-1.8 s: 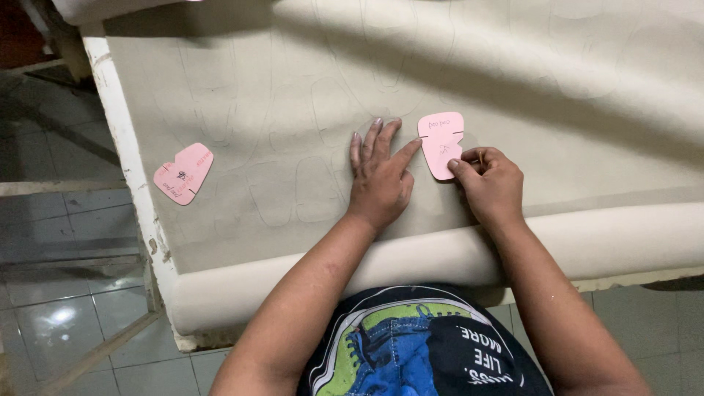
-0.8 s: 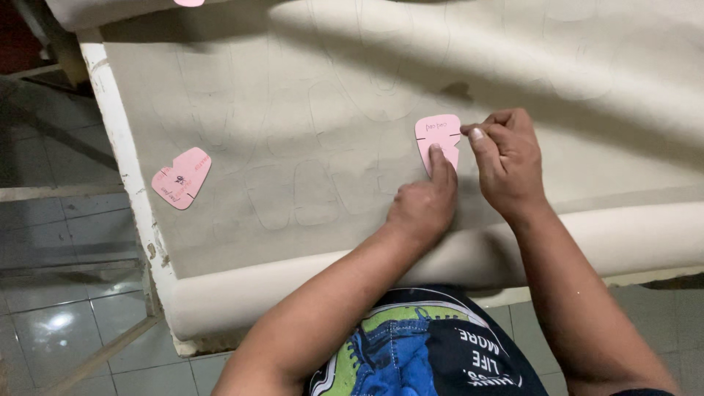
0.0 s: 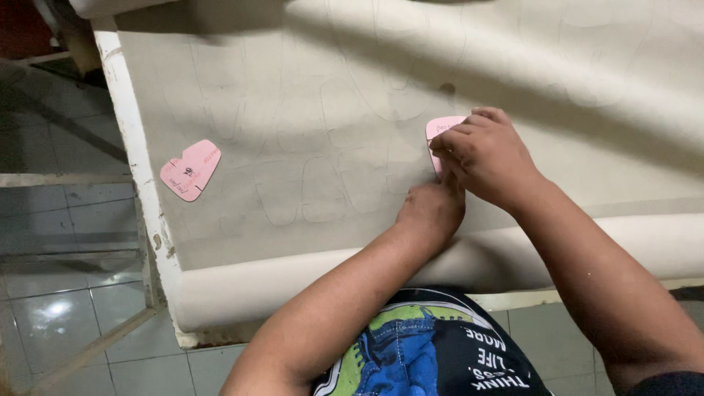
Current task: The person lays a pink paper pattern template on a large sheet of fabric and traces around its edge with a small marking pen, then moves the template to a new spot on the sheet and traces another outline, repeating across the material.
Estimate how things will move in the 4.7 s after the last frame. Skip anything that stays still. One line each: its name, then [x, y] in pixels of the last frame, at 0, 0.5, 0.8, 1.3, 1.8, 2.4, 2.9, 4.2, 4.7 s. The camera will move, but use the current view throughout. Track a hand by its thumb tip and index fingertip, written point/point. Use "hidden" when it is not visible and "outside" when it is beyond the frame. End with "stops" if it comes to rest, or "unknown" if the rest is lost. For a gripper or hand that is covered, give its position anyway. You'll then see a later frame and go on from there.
small thin marking pen: [461, 133] [450, 134] [446, 135] [446, 117] [484, 110] [496, 123] [478, 139] [480, 114] [495, 151]
left hand: [448, 199]/[446, 172] [452, 190]/[455, 161] [454, 192]/[454, 164] [452, 193]/[453, 168] [451, 191]/[453, 160] [451, 192]/[453, 163] [453, 187]/[457, 155] [448, 187]/[453, 160] [440, 183]/[450, 160]
right hand: [446, 160]/[437, 149] [443, 141]/[445, 133] [435, 138]/[438, 133] [440, 120]/[443, 117] [475, 111]/[474, 108] [486, 124]/[488, 122] [472, 142]/[474, 137] [478, 108]/[478, 105] [485, 147]/[487, 144]

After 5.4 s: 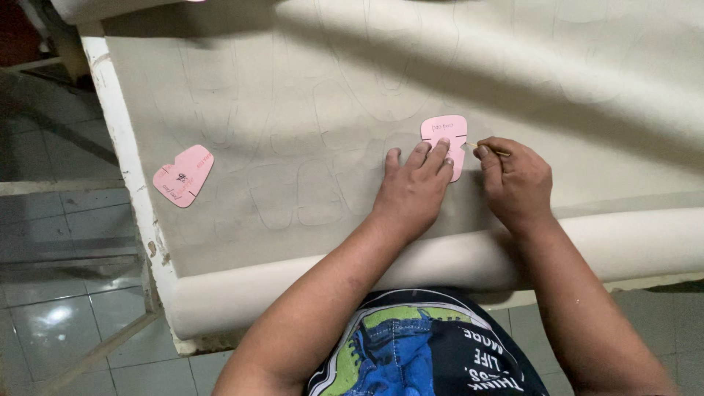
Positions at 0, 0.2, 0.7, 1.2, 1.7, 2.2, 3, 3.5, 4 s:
small thin marking pen: [492, 152] [486, 153] [481, 172] [465, 185] [460, 186] [461, 168] hidden hidden hidden
large beige fabric sheet with rolled edge: [396, 143] [396, 143] [396, 143] [396, 143] [396, 143] [396, 143] [396, 143] [411, 154] [408, 151]
left hand: [435, 184]/[447, 160] [436, 182]/[448, 160] [428, 177]/[446, 162] [427, 168]/[445, 162] [425, 171]/[445, 160] [457, 208]/[444, 170] [411, 234]/[409, 202] [404, 260]/[391, 257] [402, 266]/[390, 252]
right hand: [482, 148]/[484, 146] [480, 151]/[480, 149] [477, 173]/[477, 169] [462, 191]/[464, 186] [460, 193]/[461, 185] [455, 172]/[453, 165] [571, 196]/[562, 189] [591, 219]/[582, 218] [581, 219]/[579, 224]

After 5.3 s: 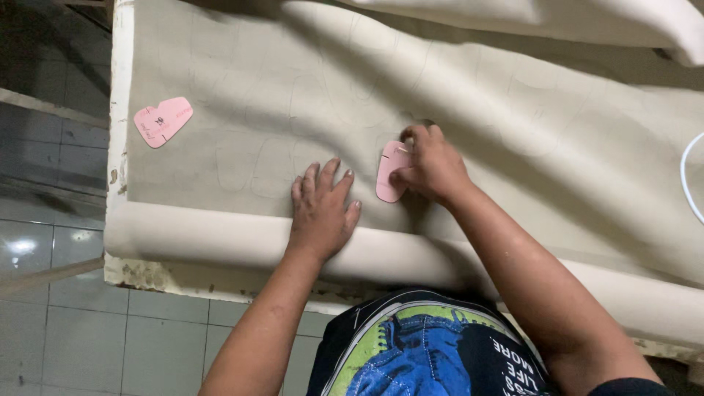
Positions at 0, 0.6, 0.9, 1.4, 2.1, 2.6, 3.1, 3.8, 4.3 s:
pink paper pattern template: [394, 172] [439, 172] [436, 175] [433, 175] [430, 174] [431, 174] [431, 173] [432, 171] [433, 162]
left hand: [357, 207]/[349, 175] [410, 203]/[411, 160] [412, 202]/[417, 173] [408, 201]/[414, 173] [408, 201]/[413, 175] [409, 200]/[413, 175] [408, 199]/[413, 175] [433, 217]/[423, 180] [436, 234]/[436, 229]
right hand: [395, 177]/[409, 138] [437, 206]/[457, 180] [438, 209]/[453, 180] [442, 206]/[452, 178] [440, 207]/[448, 183] [439, 204]/[449, 181] [440, 205]/[449, 177] [467, 170]/[464, 157] [415, 195]/[414, 191]

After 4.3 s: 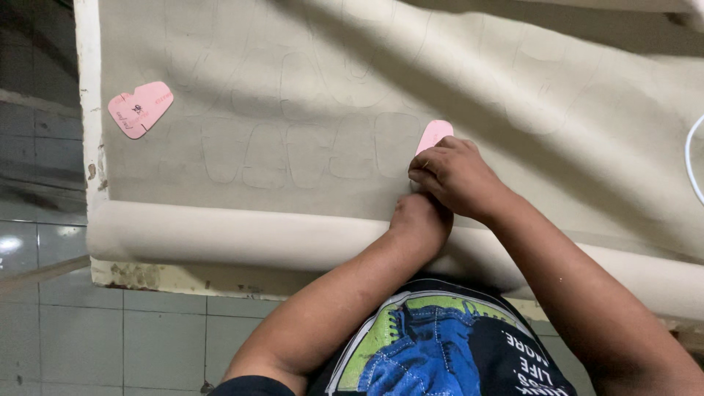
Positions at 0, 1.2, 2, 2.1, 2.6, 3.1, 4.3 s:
small thin marking pen: hidden hidden hidden hidden [453, 117] [471, 130] [465, 146]
left hand: [436, 217]/[435, 212] [436, 216]/[429, 187] [435, 205]/[428, 176] [432, 208]/[426, 180] [437, 177]/[441, 160] [422, 171]/[438, 157] [423, 171]/[436, 157]
right hand: [415, 178]/[414, 174] [433, 168]/[427, 163] [428, 133]/[430, 135] [432, 123]/[435, 124] [448, 120]/[448, 115] [464, 131]/[467, 125] [462, 143]/[466, 142]

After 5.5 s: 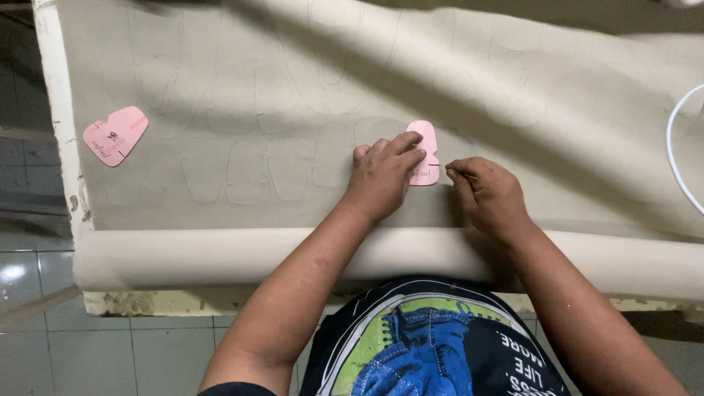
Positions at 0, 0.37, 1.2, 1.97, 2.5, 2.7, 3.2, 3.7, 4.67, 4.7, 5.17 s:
pink paper pattern template: [422, 153] [423, 152] [422, 154] [422, 150] [422, 151] [421, 153] [421, 154] [418, 152] [415, 168] [415, 168] [409, 178]
small thin marking pen: [453, 169] [453, 168] [444, 185] [425, 187] [411, 188] [406, 188] [451, 172] [442, 165] [609, 72] [609, 66] outside
left hand: [408, 172]/[423, 157] [410, 172]/[423, 157] [407, 169]/[417, 163] [386, 191]/[416, 163] [404, 176]/[416, 162] [406, 171]/[416, 164] [405, 174]/[416, 165] [404, 171]/[413, 161] [410, 182]/[399, 154] [411, 182]/[399, 153] [406, 186]/[391, 159]
right hand: [452, 173]/[452, 169] [447, 170]/[449, 165] [448, 192]/[447, 188] [408, 183]/[405, 174] [410, 202]/[402, 187] [415, 212]/[409, 195] [451, 178]/[454, 174] [438, 170]/[440, 165] [585, 77]/[610, 53] [585, 73]/[612, 49] outside

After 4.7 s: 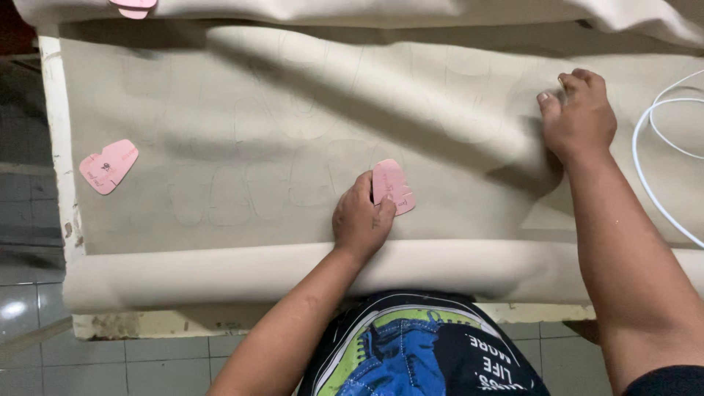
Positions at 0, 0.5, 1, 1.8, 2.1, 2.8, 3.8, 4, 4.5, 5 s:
pink paper pattern template: [392, 186] [386, 195] [385, 199] [445, 172] [434, 175] [425, 176] [423, 174] [423, 173] [421, 170] [421, 167]
small thin marking pen: [562, 86] outside outside [477, 169] [461, 176] [454, 176] [456, 176] [457, 174] [453, 173] [445, 170]
left hand: [388, 199]/[376, 173] [383, 204]/[369, 178] [378, 204]/[367, 186] [413, 202]/[408, 165] [408, 200]/[392, 165] [412, 203]/[404, 167] [411, 203]/[401, 161] [411, 201]/[401, 159] [409, 196]/[398, 156] [407, 196]/[397, 154]
right hand: [541, 93]/[563, 71] [591, 7]/outside outside [453, 180]/[458, 172] [438, 183]/[456, 165] [435, 177]/[450, 177] [438, 203]/[445, 155] [439, 200]/[446, 152] [435, 196]/[441, 148] [432, 196]/[440, 149]

